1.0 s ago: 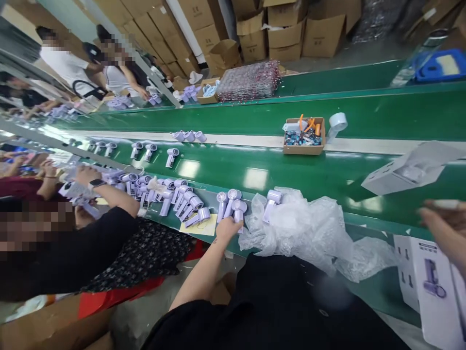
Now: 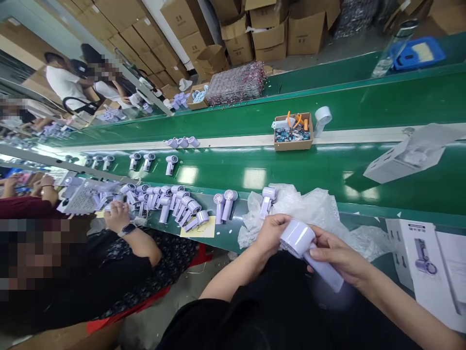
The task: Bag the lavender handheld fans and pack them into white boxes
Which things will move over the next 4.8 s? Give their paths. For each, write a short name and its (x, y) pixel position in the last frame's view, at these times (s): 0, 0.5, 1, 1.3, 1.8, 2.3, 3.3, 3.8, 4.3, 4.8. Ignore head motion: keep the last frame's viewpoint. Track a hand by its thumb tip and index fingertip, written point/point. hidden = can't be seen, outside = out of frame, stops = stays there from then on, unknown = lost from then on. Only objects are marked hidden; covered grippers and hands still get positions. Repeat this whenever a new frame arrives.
lavender handheld fan: (310, 253) (329, 261) (335, 271) (352, 278) (358, 261) (332, 234) (401, 244) hidden hidden hidden
white fan packaging box: (425, 269) (425, 269) (425, 269) (425, 269) (425, 269) (421, 249) (407, 250) (399, 240) (422, 204) (444, 167)
clear plastic bag: hidden hidden (323, 240) (341, 260) (367, 269) (345, 241) (405, 237) hidden hidden hidden
left hand: (297, 222)/(293, 224) (303, 230)/(303, 228) (317, 256)/(324, 253) (336, 251)/(340, 252) (341, 261)/(339, 233) (321, 214)/(314, 216) (409, 231)/(395, 221) (422, 290)/(411, 262) (236, 202)/(236, 205) (244, 222)/(238, 227)
right hand: (314, 250)/(300, 232) (321, 250)/(316, 228) (328, 246)/(332, 243) (338, 247)/(346, 251) (393, 275)/(393, 277) (422, 298)/(396, 273) (398, 253)/(417, 229) (388, 257)/(406, 235) unknown

